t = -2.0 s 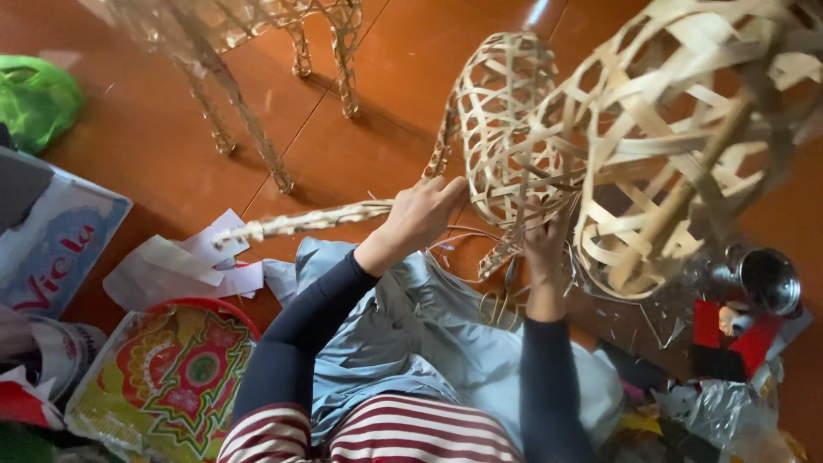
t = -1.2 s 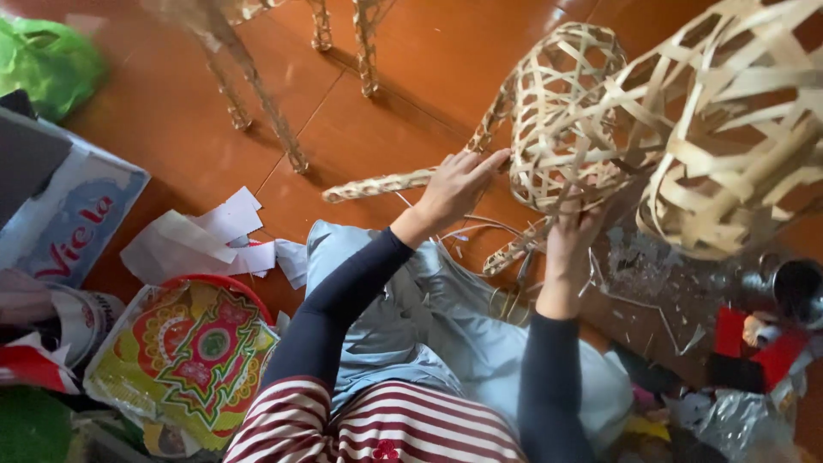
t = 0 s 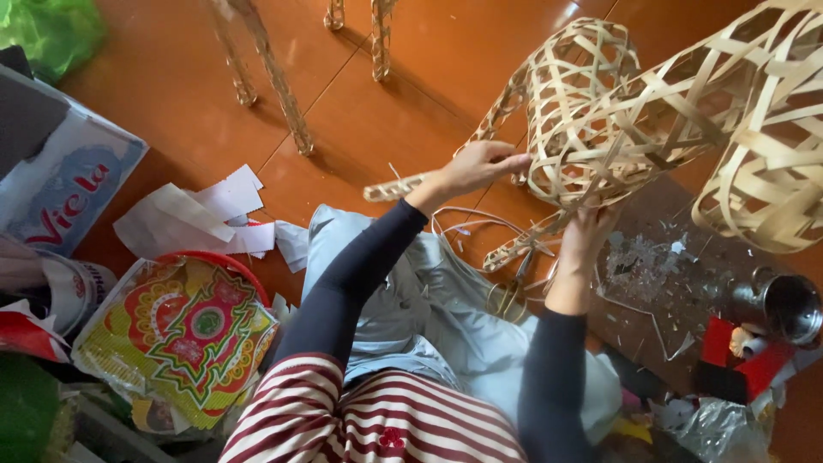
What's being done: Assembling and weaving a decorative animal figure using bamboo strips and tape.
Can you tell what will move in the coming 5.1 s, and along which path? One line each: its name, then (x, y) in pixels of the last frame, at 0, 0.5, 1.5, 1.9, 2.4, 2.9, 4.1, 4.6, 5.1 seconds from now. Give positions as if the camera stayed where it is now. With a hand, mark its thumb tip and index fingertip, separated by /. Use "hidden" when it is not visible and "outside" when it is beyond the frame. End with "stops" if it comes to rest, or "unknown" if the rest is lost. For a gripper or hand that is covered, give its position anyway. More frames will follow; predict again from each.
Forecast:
woven bamboo horse figure: (617, 122) (623, 127) (627, 123) (635, 122) (630, 132) (646, 114) (644, 118) (600, 149) (558, 173)
left hand: (527, 162)/(517, 168) (525, 164)/(519, 174) (526, 161)/(521, 168) (531, 151)/(535, 161) (551, 148)/(550, 140) (540, 158)/(540, 147) (544, 153)/(549, 161) (537, 127)/(546, 157) (533, 137)/(539, 143)
right hand: (597, 185)/(610, 172) (594, 188)/(618, 176) (598, 189)/(626, 170) (615, 183)/(635, 176) (626, 175)/(631, 165) (626, 177)/(628, 168) (625, 175)/(628, 155) (591, 183)/(598, 173) (603, 178)/(599, 169)

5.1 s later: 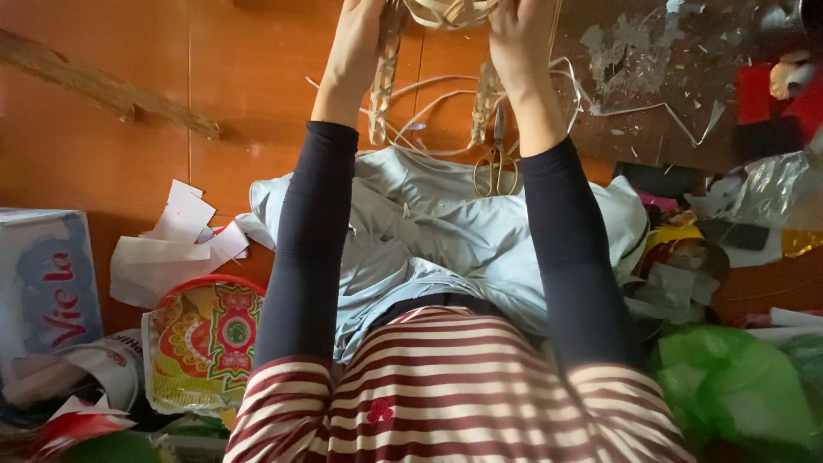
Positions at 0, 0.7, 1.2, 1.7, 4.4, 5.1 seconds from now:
woven bamboo horse figure: (447, 15) outside outside outside hidden (264, 130)
left hand: outside outside/(399, 2) outside/(393, 13) outside/(406, 20) unknown
right hand: outside outside outside outside (431, 72)/(431, 68) (369, 135)/(361, 121)

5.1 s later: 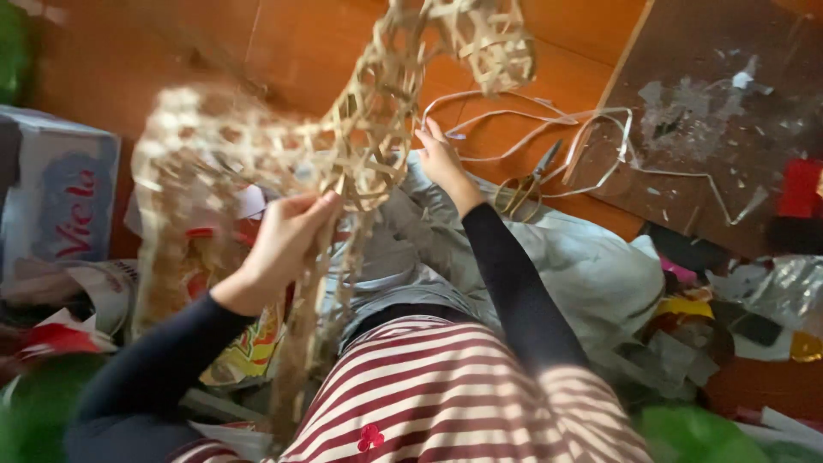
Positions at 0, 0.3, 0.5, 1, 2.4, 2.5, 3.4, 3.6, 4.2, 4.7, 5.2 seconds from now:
woven bamboo horse figure: (321, 148) (331, 163) (337, 151) (358, 150) (363, 149) (361, 150) (357, 148) (373, 146) (408, 147) (409, 150) (409, 142)
thin white tying strip: (444, 122) (462, 129) (472, 164) (451, 240) (444, 230) (443, 223) (428, 204) (422, 193) (420, 191) (440, 205) (433, 215)
left hand: (332, 195)/(342, 213) (368, 203)/(377, 220) (389, 195)/(390, 215) (397, 208)/(404, 195) (392, 211)/(396, 195) (393, 211)/(396, 195) (381, 195)/(374, 191) (398, 183)/(391, 191) (424, 192)/(428, 177) (425, 183)/(431, 176) (425, 188)/(424, 185)
right hand: (423, 146)/(418, 129) (434, 147)/(440, 142) (483, 177)/(483, 173) (486, 249)/(490, 251) (477, 229)/(482, 233) (470, 227)/(475, 230) (444, 204)/(449, 205) (438, 189)/(443, 189) (428, 208)/(421, 197) (471, 182)/(447, 166) (437, 207)/(443, 206)

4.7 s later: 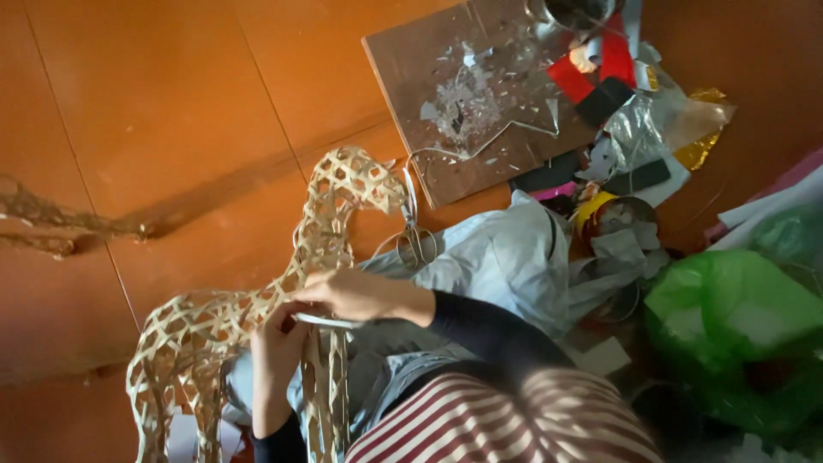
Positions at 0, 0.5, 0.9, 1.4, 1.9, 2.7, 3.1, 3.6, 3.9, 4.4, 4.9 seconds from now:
woven bamboo horse figure: (264, 309) (259, 304) (257, 312) (267, 300) (271, 305) (259, 312) (243, 322) (237, 337) (244, 333) (250, 325) (229, 331)
thin white tying strip: (321, 320) (324, 331) (339, 347) (298, 337) (303, 354) (341, 307) (312, 317) (313, 323) (329, 327) (347, 330) (349, 329)
left hand: (306, 315)/(306, 306) (306, 319)/(304, 317) (298, 319)/(295, 311) (291, 314)/(305, 321) (301, 316)/(309, 326) (319, 325)/(317, 319) (316, 324)/(312, 317) (309, 320)/(289, 287) (315, 323)/(285, 293) (319, 321)/(311, 312) (280, 326)/(271, 319)
right hand: (317, 290)/(289, 297) (314, 325)/(320, 320) (317, 312)/(302, 311) (333, 300)/(335, 304) (335, 301)/(339, 309) (341, 303)/(335, 305) (315, 315)/(298, 304) (314, 325)/(309, 323) (326, 317)/(324, 311) (324, 304)/(321, 307) (315, 293)/(323, 294)

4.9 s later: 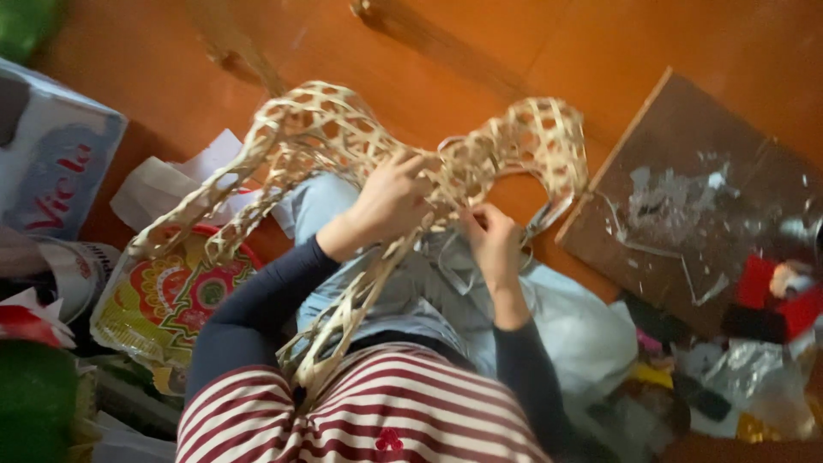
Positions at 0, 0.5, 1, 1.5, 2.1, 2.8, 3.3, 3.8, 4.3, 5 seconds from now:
woven bamboo horse figure: (392, 161) (430, 157) (429, 159) (427, 158) (436, 160) (450, 166) (439, 167) (445, 110) (453, 85) (466, 43)
gold-handled scissors: (534, 229) (537, 227) (556, 249) (473, 273) (515, 314) (621, 257) (628, 268) stops
thin white tying strip: (453, 257) (495, 224) (500, 236) (477, 222) (495, 226) (518, 232) (515, 242) (492, 234) (526, 203) (501, 228)
left hand: (433, 203)/(434, 193) (451, 188)/(448, 189) (457, 207)/(457, 199) (469, 204)/(487, 183) (472, 190)/(478, 188) (487, 229)/(488, 221) (482, 188)/(491, 159) (498, 120)/(505, 93) unknown
right hand: (465, 208)/(466, 215) (512, 230)/(513, 228) (556, 249)/(555, 249) (455, 292)/(478, 260) (503, 302)/(500, 291) (616, 244)/(630, 241) (512, 256)/(501, 255) (493, 255)/(483, 261) (528, 223)/(526, 218) (504, 154)/(509, 149)

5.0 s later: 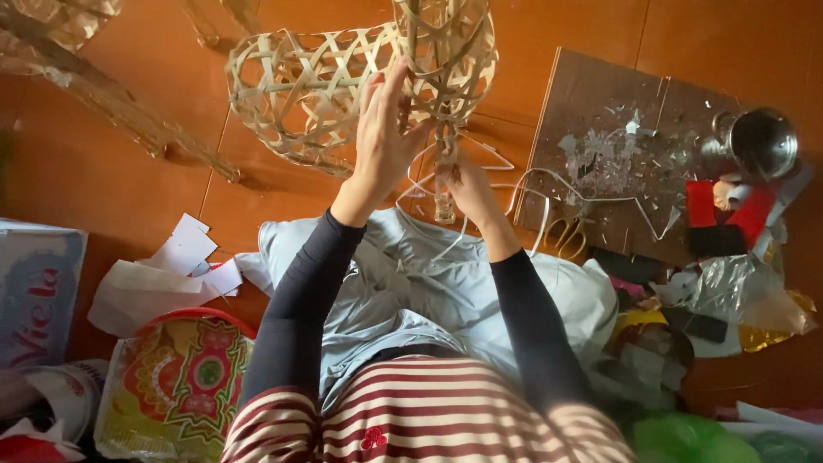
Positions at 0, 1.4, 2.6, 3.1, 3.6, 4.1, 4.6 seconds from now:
thin white tying strip: (457, 231) (490, 113) (456, 123) (448, 154) (477, 170) (460, 87) (482, 84)
left hand: (430, 120)/(401, 59) (446, 93)/(459, 93) (443, 102)/(453, 95) (422, 80)/(434, 34) (428, 66)/(429, 52) (434, 81)/(427, 78) (468, 106)/(464, 86)
right hand: (439, 167)/(442, 162) (514, 127)/(517, 123) (462, 76)/(447, 73) (461, 78)/(457, 50) (460, 94)/(452, 58) (469, 74)/(471, 83) (485, 110)/(480, 106)

